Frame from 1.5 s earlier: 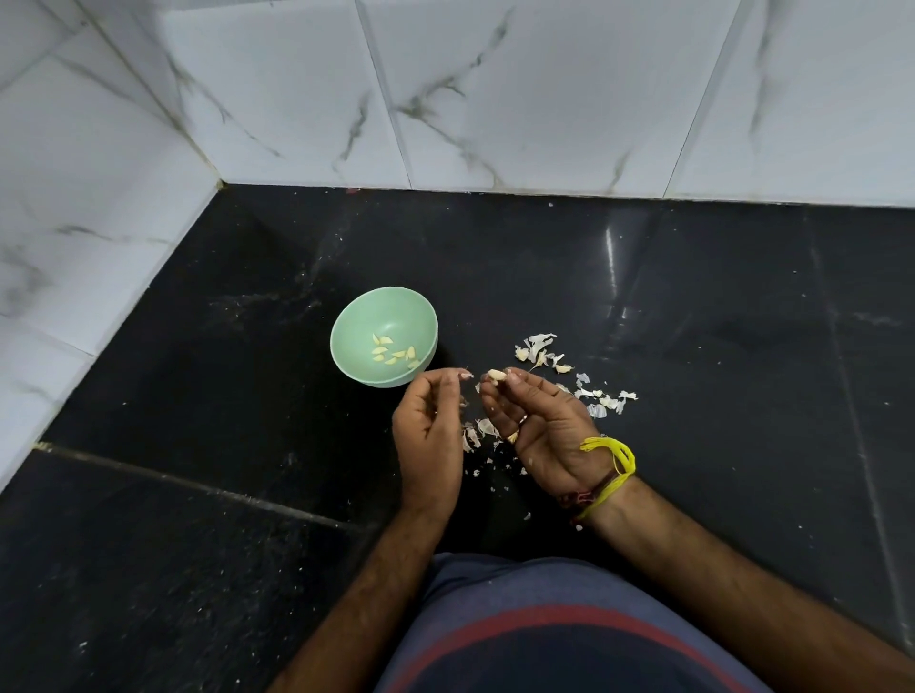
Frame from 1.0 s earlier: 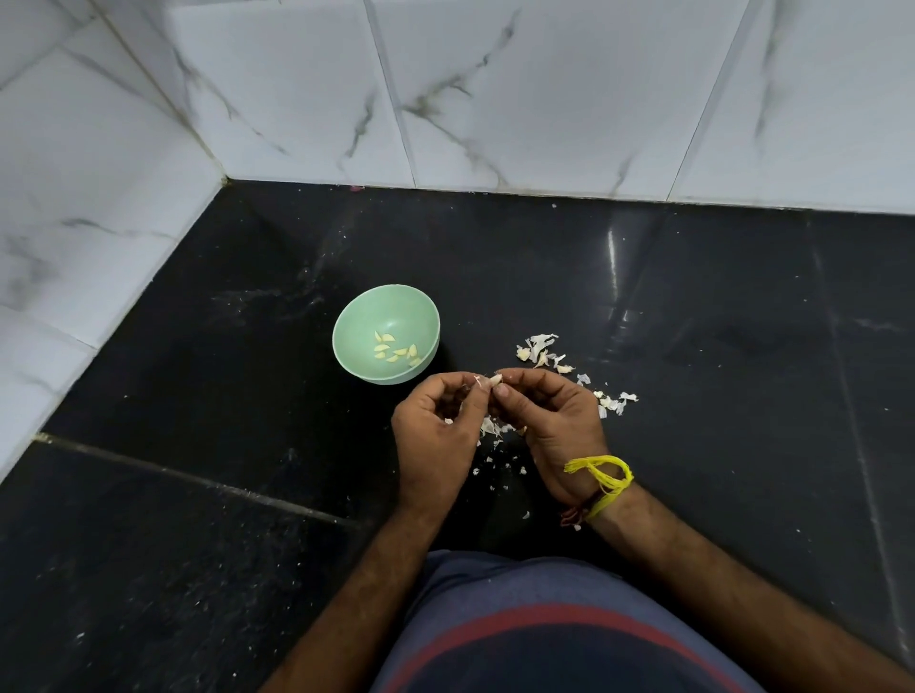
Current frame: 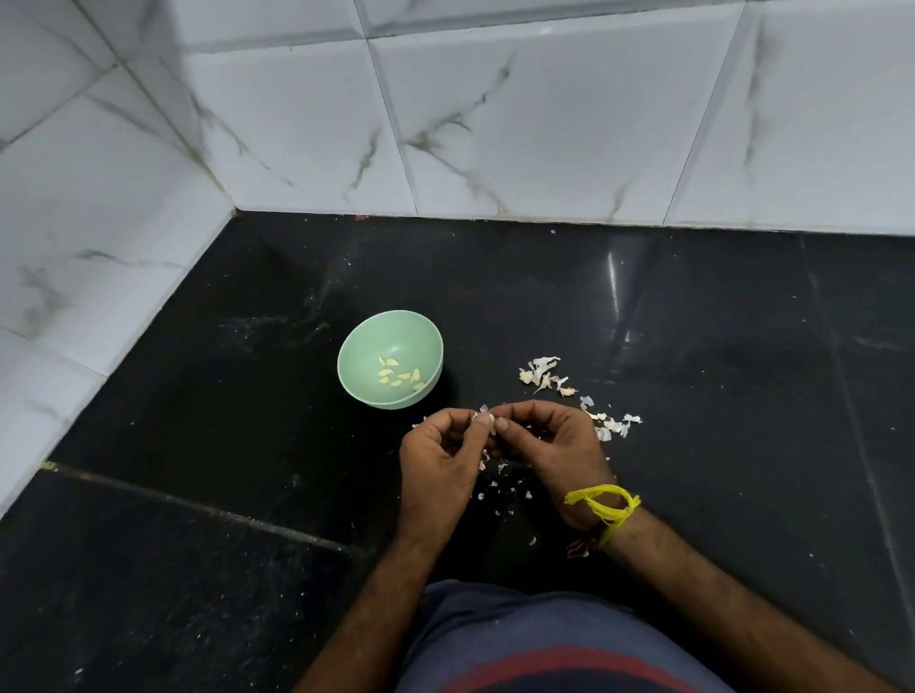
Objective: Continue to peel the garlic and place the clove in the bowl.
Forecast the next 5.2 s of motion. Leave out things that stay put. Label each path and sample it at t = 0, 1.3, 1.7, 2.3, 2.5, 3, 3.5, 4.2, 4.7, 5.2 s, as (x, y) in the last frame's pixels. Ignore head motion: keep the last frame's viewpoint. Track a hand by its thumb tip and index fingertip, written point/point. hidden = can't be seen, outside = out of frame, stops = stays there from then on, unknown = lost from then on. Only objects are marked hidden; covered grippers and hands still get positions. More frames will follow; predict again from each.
garlic clove: (488, 420) (415, 355) hidden hidden hidden hidden hidden hidden hidden hidden
garlic clove: hidden hidden hidden (557, 412) (559, 412) (562, 412) (550, 397) (513, 458) (505, 468) hidden
left hand: (483, 416)/(491, 424) (431, 438)/(437, 449) (444, 444)/(442, 449) (447, 445)/(451, 443) (456, 441)/(458, 444) (475, 439)/(472, 430) (471, 444)/(470, 438) (482, 446)/(480, 445) (483, 450)/(472, 456) (477, 450)/(470, 444)
right hand: (496, 425)/(490, 416) (424, 355)/(423, 346) (408, 349)/(405, 342) (485, 426)/(480, 427) (515, 430)/(506, 432) (569, 400)/(570, 401) (550, 400)/(551, 407) (520, 465)/(516, 465) stops

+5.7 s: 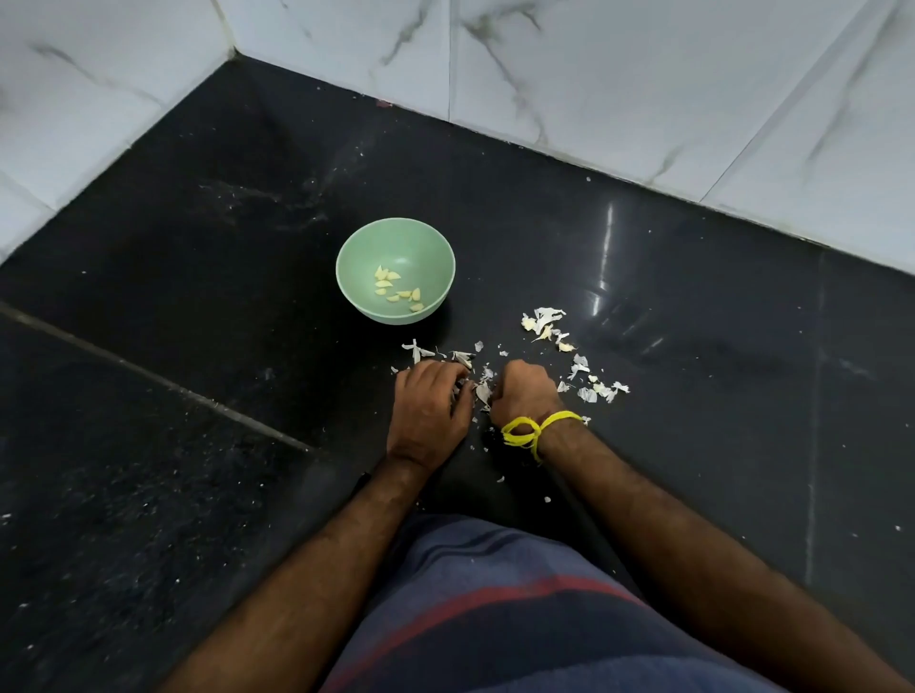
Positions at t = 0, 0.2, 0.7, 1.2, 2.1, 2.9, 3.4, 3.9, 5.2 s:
garlic clove: hidden hidden (509, 392) (516, 387) (518, 389) (515, 386) (501, 375) (507, 379) (523, 384)
left hand: (467, 384)/(463, 378) (463, 382)/(461, 377) (482, 393)/(475, 384) (508, 391)/(512, 386) (503, 388)/(512, 383) (506, 387)/(517, 394) (490, 376)/(499, 387) (494, 384)/(500, 392) (509, 389)/(512, 391)
right hand: (497, 397)/(509, 389) (503, 407)/(507, 390) (508, 389)/(511, 393) (519, 384)/(519, 388) (518, 389)/(516, 387) (517, 384)/(514, 382) (498, 379)/(507, 371) (509, 379)/(512, 378) (516, 391)/(516, 383)

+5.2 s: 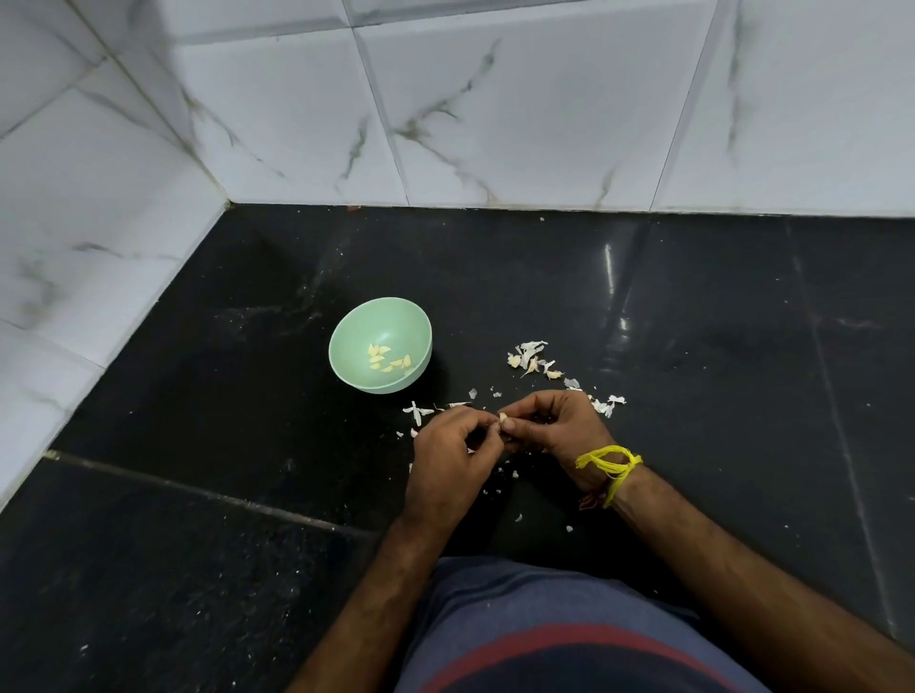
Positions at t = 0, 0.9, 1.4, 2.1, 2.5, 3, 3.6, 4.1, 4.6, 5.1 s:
garlic clove: (502, 419) (500, 430) (501, 437) (497, 442) (498, 437) (491, 429) (485, 424) (492, 417) (489, 423) (485, 431)
left hand: (495, 427)/(498, 428) (497, 436)/(500, 433) (495, 442)/(498, 436) (497, 448)/(498, 444) (501, 449)/(496, 442) (493, 435)/(494, 434) (491, 429)/(491, 434) (491, 421)/(494, 415) (484, 422)/(488, 427) (479, 435)/(477, 433)
right hand: (502, 427)/(502, 419) (499, 439)/(501, 430) (502, 444)/(501, 434) (499, 447)/(500, 440) (502, 443)/(498, 433) (493, 435)/(493, 426) (492, 425)/(489, 421) (489, 425)/(499, 420) (495, 426)/(493, 420) (491, 436)/(491, 430)

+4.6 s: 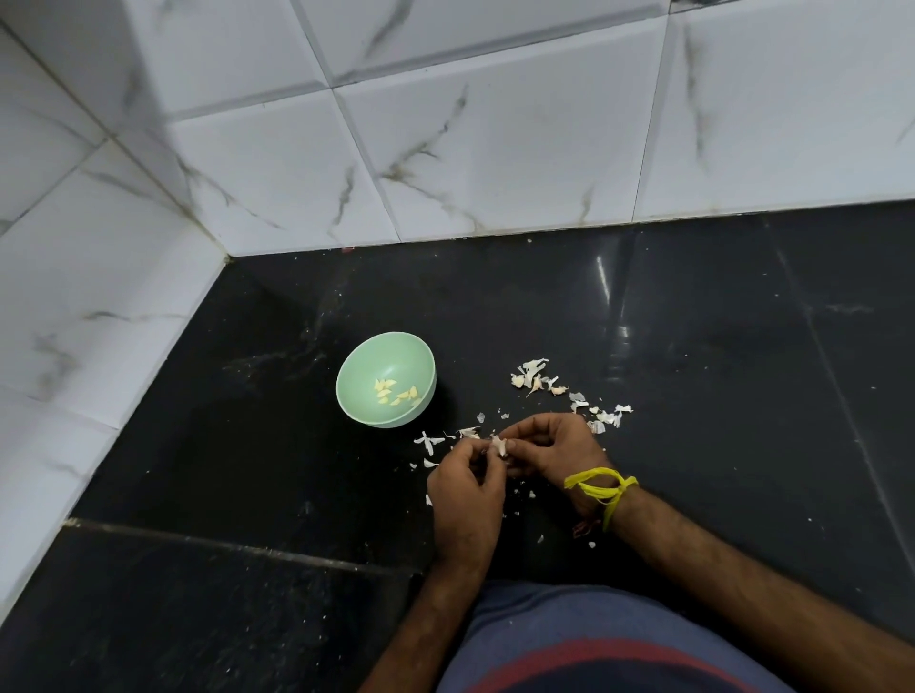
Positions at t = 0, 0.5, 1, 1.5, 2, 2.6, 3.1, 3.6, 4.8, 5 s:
garlic clove: (499, 446) (496, 454) (501, 440) (413, 381) hidden hidden hidden hidden hidden hidden
left hand: (494, 446)/(499, 450) (491, 459)/(489, 457) (465, 449)/(466, 460) (464, 455)/(459, 457) (461, 457)/(458, 458) (456, 464)/(451, 479) (489, 437)/(488, 442) (501, 446)/(491, 445) (491, 443)/(491, 436) (500, 462)/(500, 449)
right hand: (505, 449)/(503, 443) (503, 458)/(502, 453) (502, 442)/(504, 441) (415, 384)/(415, 380) (440, 378)/(434, 373) (506, 418)/(497, 414) (557, 403)/(554, 399) (563, 383)/(563, 383) (535, 460)/(535, 456) (531, 469)/(529, 467)

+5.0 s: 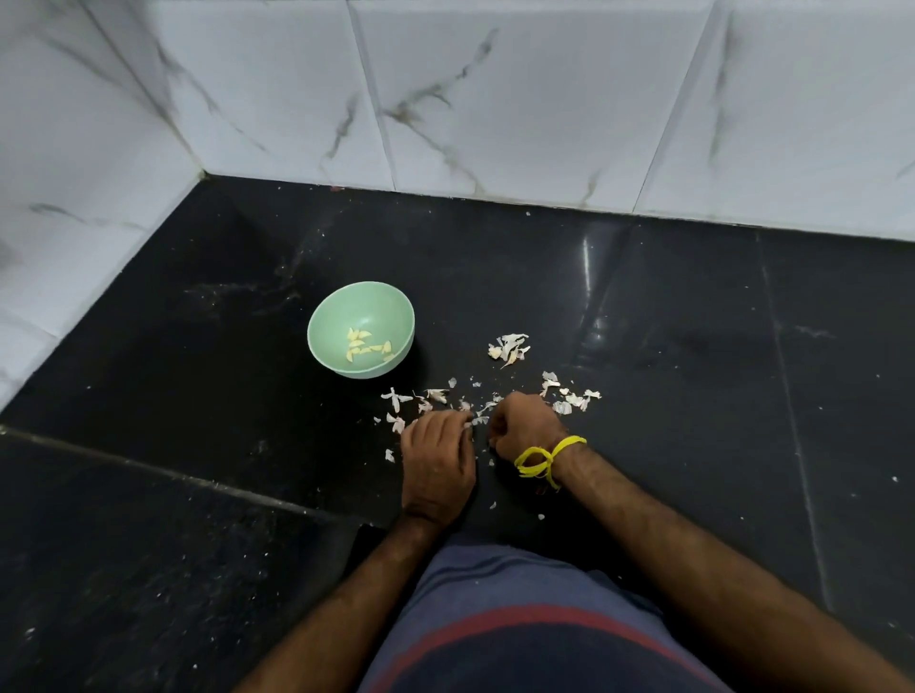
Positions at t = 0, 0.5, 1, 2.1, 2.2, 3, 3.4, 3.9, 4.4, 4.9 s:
garlic clove: hidden hidden hidden hidden hidden hidden hidden (498, 430) (497, 410) (474, 391)
left hand: (465, 428)/(467, 416) (457, 426)/(460, 416) (454, 438)/(462, 419) (452, 437)/(456, 418) (451, 438)/(458, 418) (454, 444)/(469, 419) (456, 442)/(472, 419) (494, 435)/(497, 418) (489, 412)/(493, 414) (466, 392)/(466, 400)
right hand: (494, 440)/(493, 437) (498, 436)/(499, 430) (499, 442)/(494, 432) (493, 424)/(487, 414) (489, 425)/(485, 414) (494, 425)/(497, 422) (497, 429)/(494, 417) (500, 429)/(499, 426) (500, 415)/(498, 412) (472, 400)/(474, 392)

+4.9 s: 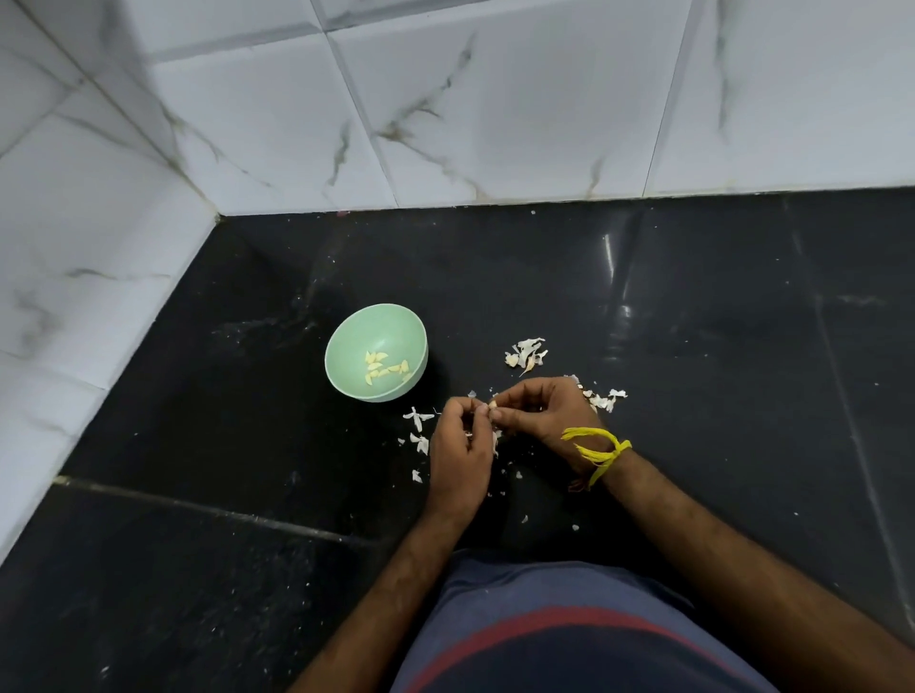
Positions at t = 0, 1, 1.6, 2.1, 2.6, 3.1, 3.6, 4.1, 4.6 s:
left hand: (484, 408)/(485, 415) (491, 417)/(493, 413) (496, 420)/(499, 420) (502, 417)/(502, 418) (488, 413)/(490, 419) (488, 416)/(488, 426) (484, 413)/(484, 410) (492, 419)/(493, 421) (488, 423)/(491, 418)

